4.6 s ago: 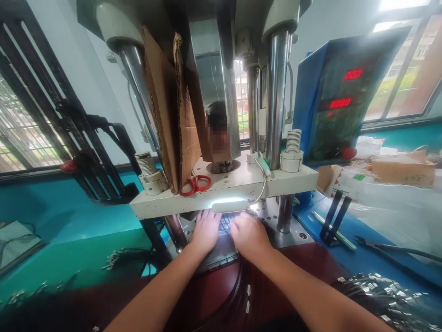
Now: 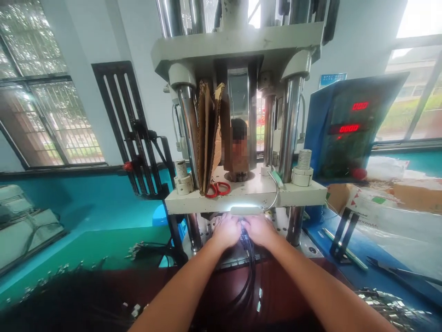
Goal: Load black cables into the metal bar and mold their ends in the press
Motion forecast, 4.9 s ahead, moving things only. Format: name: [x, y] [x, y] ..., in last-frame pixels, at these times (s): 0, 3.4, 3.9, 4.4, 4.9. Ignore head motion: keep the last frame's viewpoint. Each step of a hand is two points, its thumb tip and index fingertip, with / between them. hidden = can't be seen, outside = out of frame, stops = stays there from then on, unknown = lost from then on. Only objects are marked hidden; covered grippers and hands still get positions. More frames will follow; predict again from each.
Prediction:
bunch of black cables with metal ends: [250, 263] [253, 267] [250, 270] [231, 278] [231, 273]

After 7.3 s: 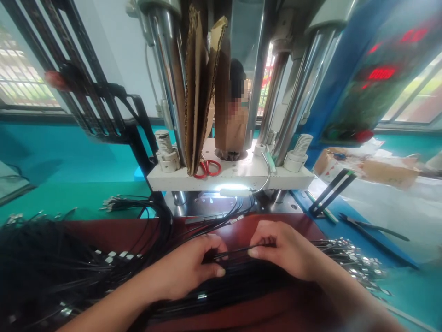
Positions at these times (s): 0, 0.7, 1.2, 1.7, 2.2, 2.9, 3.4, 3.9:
bunch of black cables with metal ends: [237, 251] [237, 255] [236, 251] [237, 258] [235, 257] [245, 248] [258, 241] [250, 239]
left hand: [221, 273]/[223, 266] [225, 265]/[223, 271] [222, 273]/[219, 273] [223, 266]/[220, 272] [225, 282]/[221, 275] [221, 261]/[216, 269] [218, 265]/[216, 269] [203, 276]/[202, 273]
right hand: [252, 253]/[254, 254] [253, 256]/[256, 266] [254, 248]/[255, 257] [253, 264]/[257, 270] [257, 256]/[256, 261] [279, 252]/[274, 247] [328, 239]/[318, 231] [308, 226]/[301, 224]

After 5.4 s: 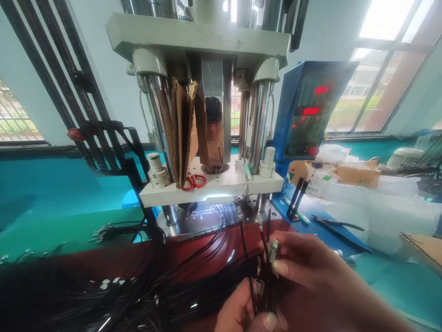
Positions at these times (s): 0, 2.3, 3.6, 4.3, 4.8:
bunch of black cables with metal ends: [264, 281] [259, 270] [258, 261] [261, 256] [287, 272]
right hand: [276, 266]/[267, 248] [265, 219]/[263, 223] [256, 223]/[254, 227] [271, 210]/[271, 211] [260, 199]/[257, 203]

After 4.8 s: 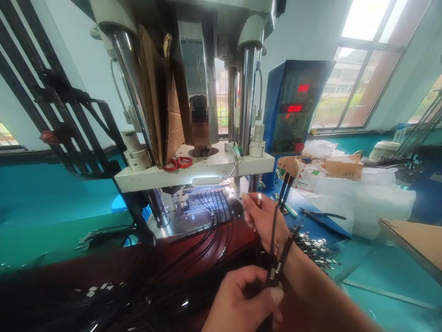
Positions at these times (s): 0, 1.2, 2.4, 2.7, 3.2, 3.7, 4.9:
bunch of black cables with metal ends: [271, 263] [248, 252] [254, 257] [261, 271] [253, 265] [249, 265] [253, 278]
left hand: [285, 288]/[279, 292] [239, 242]/[243, 237] [268, 270]/[268, 278] [276, 302]/[263, 303] [256, 276]/[251, 276] [249, 265]/[249, 267] [241, 259]/[264, 278]
right hand: [246, 195]/[245, 200] [259, 234]/[263, 237] [249, 232]/[254, 238] [256, 225]/[262, 232] [248, 240]/[251, 240] [247, 244]/[248, 253] [240, 226]/[246, 236]

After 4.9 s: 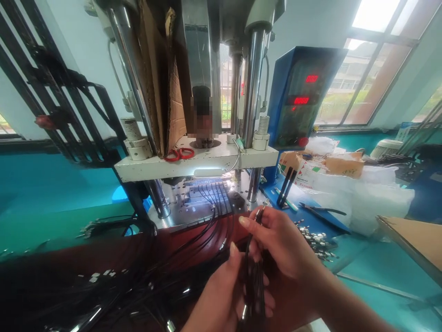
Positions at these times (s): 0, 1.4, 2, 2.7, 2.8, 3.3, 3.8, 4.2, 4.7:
bunch of black cables with metal ends: [254, 267] [247, 267] [253, 269] [238, 264] [237, 264] [234, 252] [234, 242] stops
long metal bar: hidden hidden hidden [220, 214] [225, 216] [262, 214] [253, 202] [240, 206] [241, 205]
left hand: [243, 250]/[265, 268] [266, 325]/[268, 282] [264, 263]/[265, 265] [246, 257]/[243, 256] [246, 253]/[242, 254] [247, 236]/[245, 233] [243, 224]/[247, 226] [246, 230]/[248, 231] [246, 231]/[249, 234]
right hand: [242, 218]/[248, 227] [239, 234]/[240, 241] [235, 234]/[236, 240] [221, 220]/[224, 217] [228, 221]/[227, 217] [269, 224]/[260, 223] [259, 213]/[253, 211] [249, 213]/[246, 219] [246, 216]/[246, 229]

